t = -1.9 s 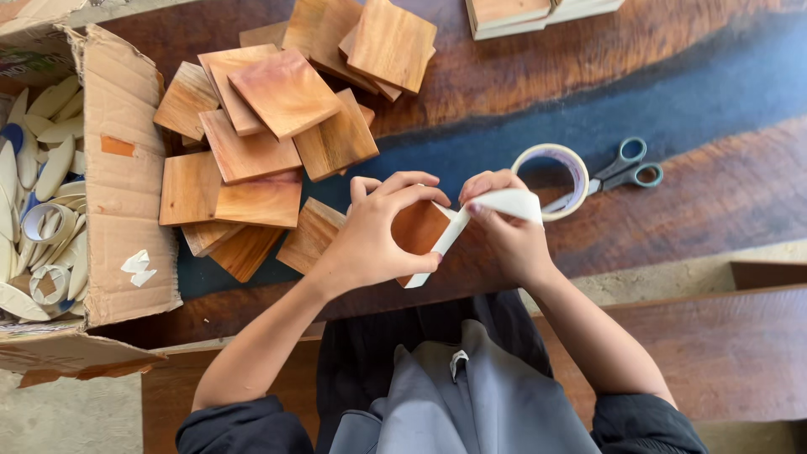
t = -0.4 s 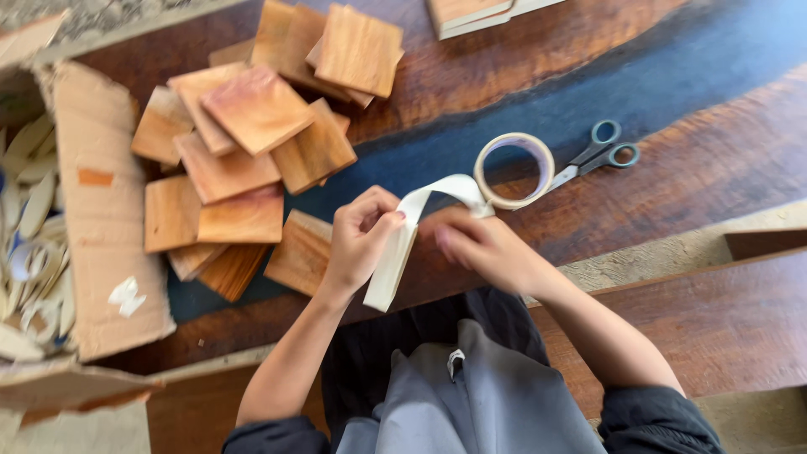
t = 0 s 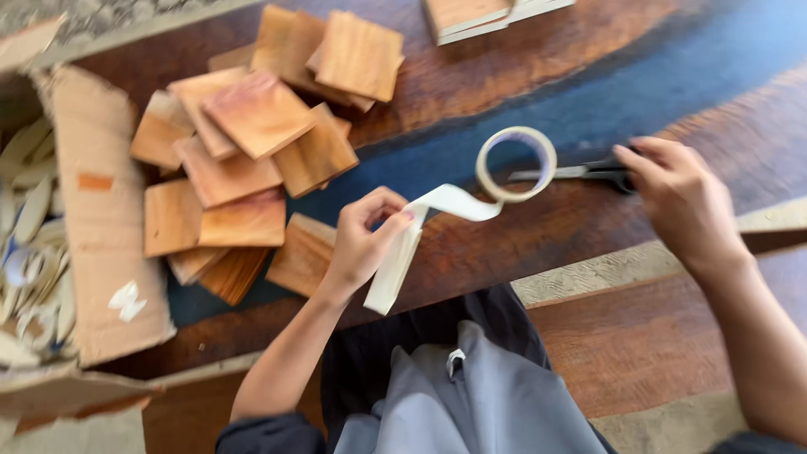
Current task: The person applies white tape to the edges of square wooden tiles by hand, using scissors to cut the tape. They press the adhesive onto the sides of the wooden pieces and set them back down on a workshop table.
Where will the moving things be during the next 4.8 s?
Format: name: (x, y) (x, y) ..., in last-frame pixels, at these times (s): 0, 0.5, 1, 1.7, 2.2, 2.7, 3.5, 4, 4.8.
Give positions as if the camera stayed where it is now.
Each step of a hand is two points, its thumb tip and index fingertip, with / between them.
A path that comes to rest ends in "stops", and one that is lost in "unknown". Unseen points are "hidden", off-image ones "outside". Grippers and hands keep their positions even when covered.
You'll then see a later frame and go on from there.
square wooden tile with white-taped edges: (395, 257) (408, 221) (403, 233) (407, 240) (406, 238) (407, 239) (406, 242) (398, 254) (411, 253)
roll of white tape: (516, 164) (516, 164) (516, 164) (516, 164) (516, 164) (516, 164) (516, 164) (501, 174) (544, 85)
scissors with black and teal handles: (586, 170) (620, 197) (507, 214) (495, 210) (489, 208) (494, 207) (617, 163) (600, 193) (600, 193)
left hand: (410, 212)/(408, 222) (413, 165)/(418, 175) (408, 175)/(413, 183) (415, 181)/(423, 188) (413, 179)/(421, 186) (411, 178)/(422, 185) (424, 227)/(421, 189) (416, 238)/(391, 207) (423, 233)/(402, 211)
right hand: (637, 173)/(621, 151) (614, 230)/(604, 196) (525, 262)/(505, 226) (522, 265)/(516, 222) (514, 266)/(506, 205) (510, 251)/(540, 215) (600, 200)/(641, 186) (509, 221)/(507, 185) (530, 127)/(543, 93)

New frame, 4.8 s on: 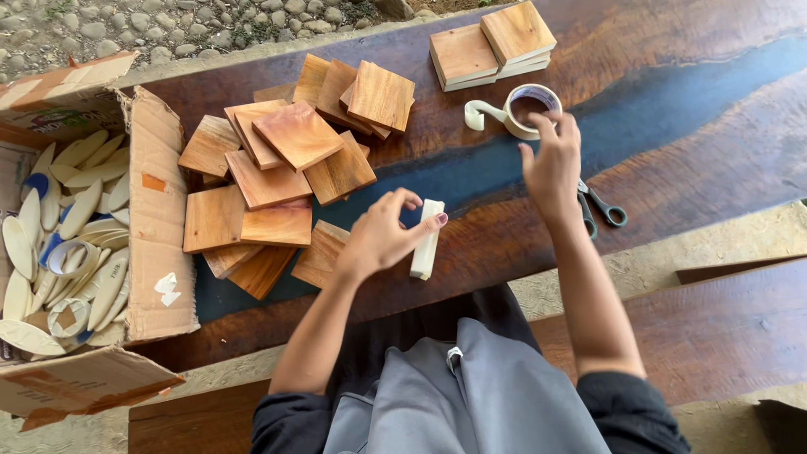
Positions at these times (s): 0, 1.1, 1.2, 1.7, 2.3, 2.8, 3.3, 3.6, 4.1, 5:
square wooden tile with white-taped edges: (427, 238) (402, 132) (393, 109) (342, 78) (350, 70) (350, 64) (360, 73) (351, 61) (353, 59) (339, 75)
left hand: (441, 217)/(419, 207) (447, 185)/(377, 74) (433, 168)/(359, 32) (389, 132)/outside (385, 119)/(286, 14) (388, 121)/outside (399, 123)/(318, 14) (393, 108)/outside (402, 102)/(337, 22) (399, 115)/(303, 30)
right hand: (520, 147)/(530, 119) (432, 175)/(438, 148) (423, 170)/(437, 133) (396, 151)/(404, 125) (409, 119)/(411, 120) (412, 158)/(414, 116) (406, 149)/(418, 122) (410, 146)/(411, 102) (416, 106)/(415, 95) (403, 140)/(408, 101)

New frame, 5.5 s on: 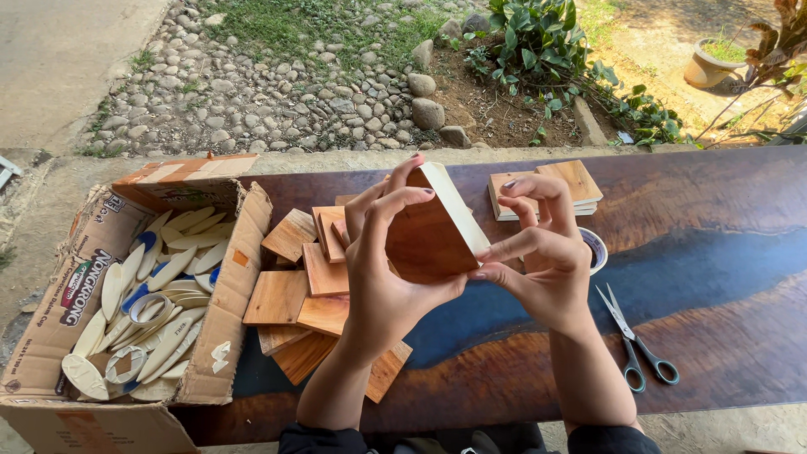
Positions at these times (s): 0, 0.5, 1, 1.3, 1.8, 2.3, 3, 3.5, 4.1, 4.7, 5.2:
square wooden tile with white-taped edges: (435, 227) (445, 250) (434, 249) (425, 220) (429, 221) (455, 214) (464, 221) (472, 204) (463, 184) (465, 179) (479, 174)
left hand: (472, 268)/(429, 199) (475, 298)/(460, 223) (455, 289)/(463, 231) (454, 252)/(420, 191) (462, 248)/(420, 189) (487, 262)/(436, 176) (494, 267)/(482, 213) (443, 269)/(427, 168) (473, 255)/(441, 197) (464, 241)/(379, 163) (457, 231)/(416, 162)
right hand: (477, 272)/(487, 262) (485, 313)/(499, 296) (467, 314)/(492, 295) (481, 284)/(495, 247) (473, 255)/(486, 215) (504, 266)/(508, 223) (481, 256)/(516, 184) (504, 227)/(524, 240) (493, 245)/(503, 242) (498, 235)/(558, 145) (507, 219)/(513, 182)

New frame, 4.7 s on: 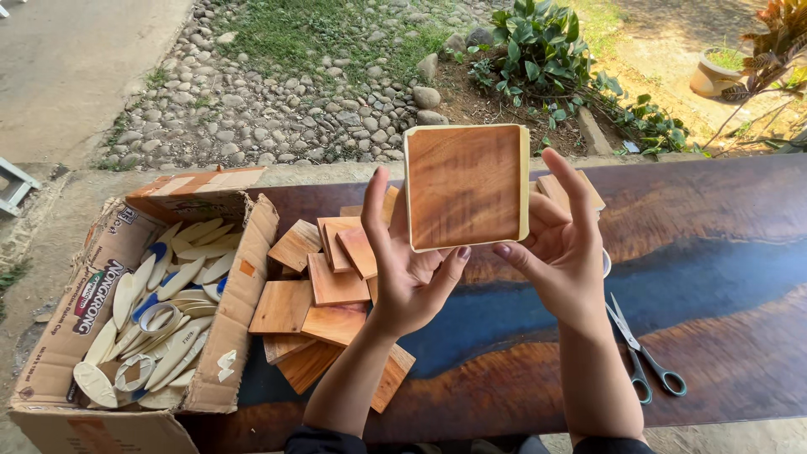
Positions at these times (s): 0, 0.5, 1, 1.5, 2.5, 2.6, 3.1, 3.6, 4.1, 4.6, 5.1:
square wooden tile with white-taped edges: (465, 187) (479, 182) (478, 165) (478, 151) (488, 148) (482, 152) (471, 159) (472, 158) (462, 174) (459, 177) (448, 184)
left hand: (464, 246)/(381, 172) (458, 237)/(418, 171) (457, 210)/(434, 163) (460, 201)/(419, 150) (462, 201)/(450, 204) (429, 187)/(425, 175) (439, 189)/(434, 162) (458, 198)/(439, 166) (415, 187)/(407, 142) (416, 191)/(412, 154) (393, 190)/(396, 170)
right hand: (498, 241)/(555, 153) (508, 225)/(513, 190) (487, 204)/(502, 170) (493, 181)/(494, 162) (506, 183)/(519, 156) (502, 184)/(513, 159) (492, 188)/(498, 166) (498, 189)/(502, 167) (494, 197)/(500, 167) (492, 199)/(499, 167) (480, 204)/(487, 170)

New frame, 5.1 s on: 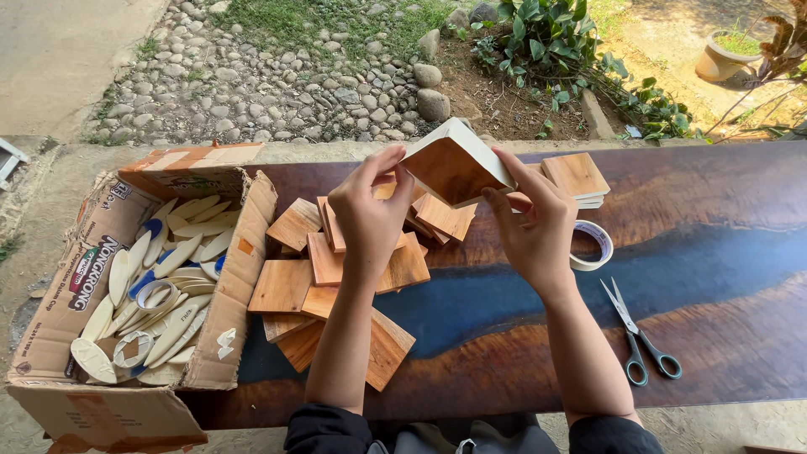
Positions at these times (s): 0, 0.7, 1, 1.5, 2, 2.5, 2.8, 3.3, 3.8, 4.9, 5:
square wooden tile with white-taped edges: (456, 164) (499, 158) (499, 167) (517, 173) (506, 149) (494, 142) (485, 143) (491, 147) (499, 136) (502, 138) (495, 153)
left hand: (398, 169)/(402, 148) (424, 174)/(439, 165) (436, 185)/(437, 184) (459, 198)/(453, 200) (459, 189)/(447, 150) (489, 195)/(439, 141) (473, 188)/(448, 157) (438, 181)/(442, 165) (458, 185)/(439, 129) (441, 186)/(448, 153) (443, 189)/(451, 158)
right hand: (489, 185)/(498, 149) (529, 179)/(540, 141) (533, 177)/(545, 140) (556, 177)/(570, 141) (566, 167)/(563, 165) (497, 191)/(514, 153) (488, 186)/(495, 151) (497, 195)/(506, 158) (503, 185)/(512, 151) (520, 177)/(526, 144) (524, 182)/(529, 140)

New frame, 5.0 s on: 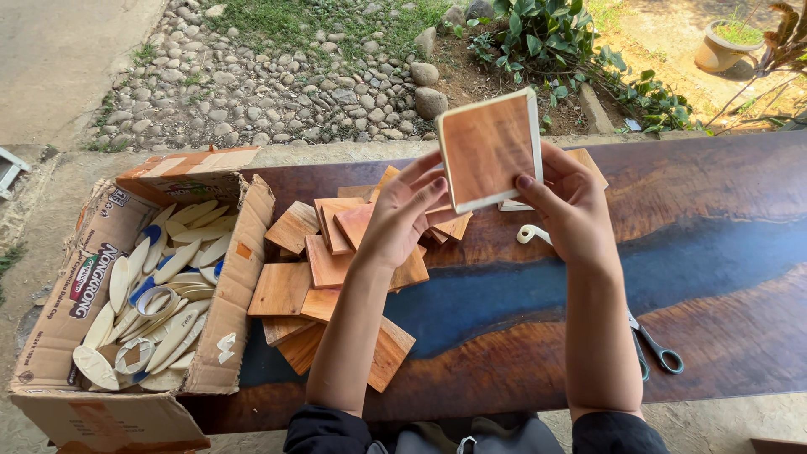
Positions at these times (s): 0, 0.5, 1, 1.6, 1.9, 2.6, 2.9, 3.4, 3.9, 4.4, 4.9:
square wooden tile with white-taped edges: (489, 150) (466, 140) (453, 139) (460, 145) (463, 138) (467, 128) (467, 131) (465, 132) (469, 136) (467, 137) (474, 134)
left hand: (438, 188)/(446, 156) (461, 191)/(410, 124) (459, 191)/(393, 142) (461, 198)/(404, 157) (474, 199)/(387, 135) (469, 190)/(450, 150) (449, 186)/(447, 157) (449, 182)/(402, 110) (437, 178)/(407, 127) (412, 168)/(401, 129) (433, 179)/(414, 132)
right hand: (518, 179)/(523, 137) (516, 179)/(549, 143) (495, 189)/(511, 186) (494, 189)/(526, 149) (483, 187)/(492, 160) (479, 186)/(487, 163) (477, 193)/(484, 172) (482, 188)/(487, 165) (478, 196)/(490, 168) (476, 196)/(487, 171) (495, 186)/(502, 167)

